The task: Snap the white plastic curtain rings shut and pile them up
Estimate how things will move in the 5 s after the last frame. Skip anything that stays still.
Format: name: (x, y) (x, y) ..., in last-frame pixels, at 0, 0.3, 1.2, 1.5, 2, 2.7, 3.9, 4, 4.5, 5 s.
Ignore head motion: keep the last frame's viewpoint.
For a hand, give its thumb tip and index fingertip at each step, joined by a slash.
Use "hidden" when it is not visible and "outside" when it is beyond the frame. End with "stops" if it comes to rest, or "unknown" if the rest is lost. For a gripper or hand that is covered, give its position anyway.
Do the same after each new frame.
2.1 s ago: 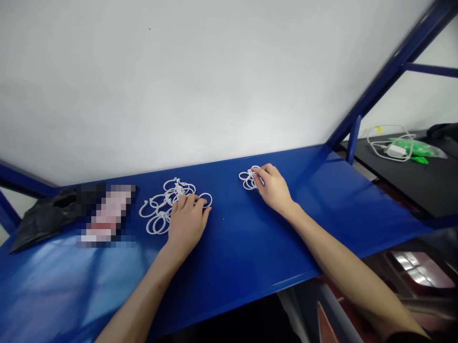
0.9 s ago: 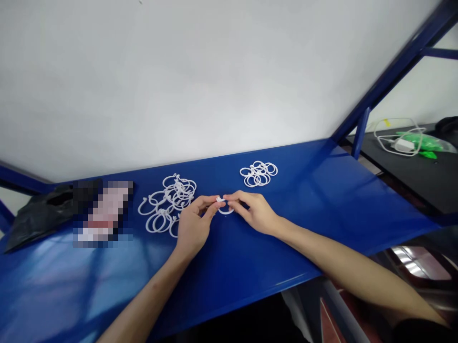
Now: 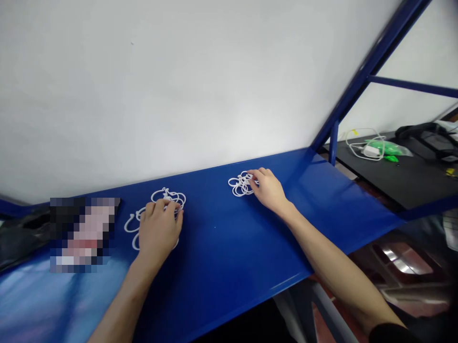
white plastic curtain ring: hidden (176, 208) (212, 217) (213, 221) (221, 209) (241, 182) hidden hidden hidden hidden
white plastic curtain ring: hidden hidden hidden hidden hidden (184, 202) (214, 221) (214, 221) (246, 180) hidden
left hand: (181, 209)/(178, 207) (177, 206)/(176, 207) (207, 213)/(208, 214) (208, 217)/(209, 221) (204, 213)/(205, 211) (185, 207)/(184, 205) (210, 215)/(210, 219) (210, 215)/(210, 218) (179, 210)/(177, 204) (171, 210)/(174, 203)
right hand: (251, 180)/(246, 175) (248, 180)/(246, 173) (217, 216)/(212, 210) (218, 218)/(212, 218) (223, 205)/(217, 205) (239, 182)/(235, 179) (218, 219)/(211, 220) (218, 219)/(210, 219) (245, 179)/(241, 170) (237, 187)/(232, 179)

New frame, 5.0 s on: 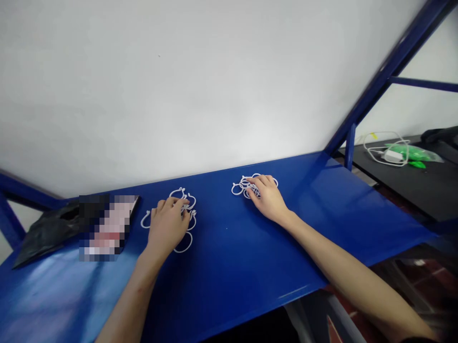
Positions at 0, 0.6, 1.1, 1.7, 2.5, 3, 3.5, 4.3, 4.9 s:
white plastic curtain ring: hidden hidden (191, 212) (229, 209) (225, 215) (226, 221) (261, 183) hidden hidden
white plastic curtain ring: hidden hidden hidden hidden hidden hidden hidden (206, 211) (224, 220)
left hand: (185, 209)/(188, 203) (185, 207)/(184, 209) (184, 201)/(182, 201) (203, 210)/(202, 214) (219, 212)/(220, 213) (218, 216)/(220, 221) (189, 214)/(192, 210) (199, 205)/(198, 208) (221, 216)/(220, 218)
right hand: (249, 189)/(244, 181) (239, 203)/(233, 198) (233, 213)/(228, 207) (230, 216)/(231, 217) (232, 215)/(225, 210) (230, 220)/(222, 219) (256, 180)/(255, 180) (231, 213)/(228, 202) (230, 219)/(224, 217)

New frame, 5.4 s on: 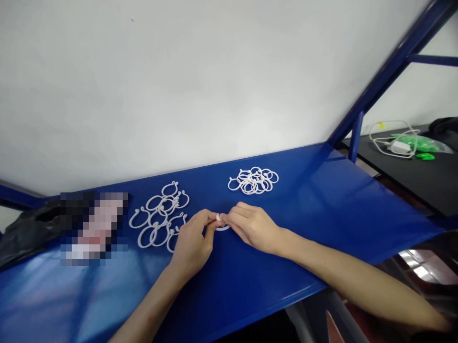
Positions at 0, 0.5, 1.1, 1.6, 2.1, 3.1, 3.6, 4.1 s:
white plastic curtain ring: (222, 223) (259, 176) hidden hidden hidden hidden hidden hidden
white plastic curtain ring: (182, 200) (182, 200) (182, 200) (183, 203) (221, 211) (222, 215) (225, 223) (259, 177)
left hand: (218, 219)/(219, 222) (181, 207)/(179, 202) (181, 207)/(181, 203) (188, 204)/(186, 207) (224, 223)/(226, 224) (214, 214)/(217, 214) (216, 220)/(220, 227) (185, 198)/(180, 189)
right hand: (227, 223)/(224, 225) (256, 172)/(253, 170) (250, 178)/(248, 175) (240, 190)/(237, 186) (224, 220)/(226, 218) (227, 214)/(224, 213) (229, 221)/(223, 225) (252, 175)/(252, 174)

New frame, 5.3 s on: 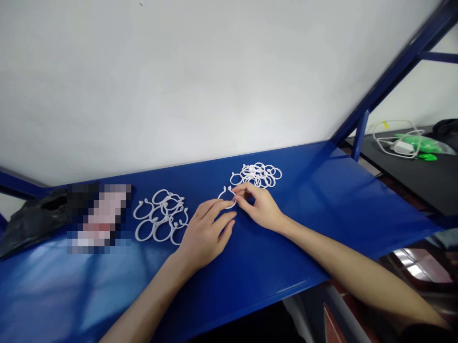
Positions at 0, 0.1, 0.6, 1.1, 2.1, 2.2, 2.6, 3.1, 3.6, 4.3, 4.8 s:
white plastic curtain ring: (227, 197) (229, 200) (226, 215) (227, 217) (226, 218) (226, 214) (271, 168) hidden hidden hidden hidden
white plastic curtain ring: hidden hidden hidden hidden hidden hidden hidden (207, 204) (224, 211) (225, 209) (223, 214)
left hand: (230, 220)/(237, 213) (223, 212)/(227, 205) (222, 210)/(226, 211) (222, 212)/(226, 214) (221, 213)/(227, 216) (219, 210)/(222, 207) (190, 208)/(188, 201) (207, 208)/(213, 198) (221, 209)/(221, 203) (220, 209)/(221, 205) (217, 210)/(223, 216)
right hand: (237, 197)/(232, 192) (237, 198)/(232, 194) (231, 214)/(227, 216) (231, 216)/(226, 219) (230, 218)/(227, 221) (228, 212)/(225, 213) (269, 164)/(268, 165) (243, 191)/(240, 184) (230, 211)/(226, 203) (230, 211)/(225, 206) (229, 218)/(224, 218)

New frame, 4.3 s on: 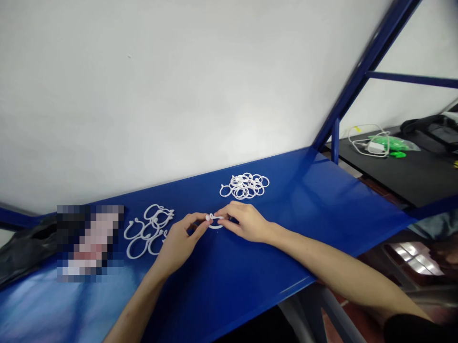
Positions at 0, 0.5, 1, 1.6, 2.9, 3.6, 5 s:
white plastic curtain ring: (215, 221) (213, 226) (225, 201) hidden hidden hidden hidden
white plastic curtain ring: hidden hidden hidden hidden (212, 219) (213, 224) (233, 182)
left hand: (210, 221)/(212, 217) (207, 223)/(214, 228) (196, 219)/(200, 211) (185, 227)/(188, 228) (206, 218)/(204, 214) (206, 219)/(207, 219) (167, 216)/(165, 217)
right hand: (219, 222)/(215, 217) (218, 229)/(215, 230) (225, 204)/(222, 204) (233, 198)/(231, 196) (217, 222)/(212, 210) (219, 223)/(211, 220) (228, 182)/(226, 183)

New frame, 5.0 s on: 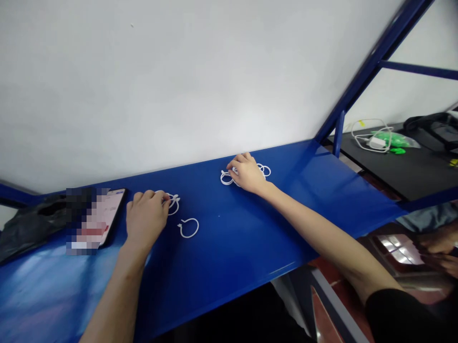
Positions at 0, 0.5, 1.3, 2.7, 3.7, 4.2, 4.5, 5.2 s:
white plastic curtain ring: (172, 202) (193, 198) (218, 215) hidden hidden hidden hidden hidden
white plastic curtain ring: hidden hidden hidden (205, 203) (213, 200) (211, 196) (206, 202) (211, 205)
left hand: (169, 200)/(168, 201) (186, 195)/(183, 198) (212, 212)/(216, 216) (197, 201)/(197, 204) (205, 200)/(205, 194) (186, 197)/(184, 189) (201, 196)/(203, 200) (207, 200)/(208, 203)
right hand: (230, 170)/(228, 170) (215, 210)/(213, 196) (221, 215)/(220, 218) (209, 212)/(204, 198) (219, 201)/(213, 192) (218, 199)/(215, 198) (217, 208)/(211, 208) (217, 203)/(213, 201)

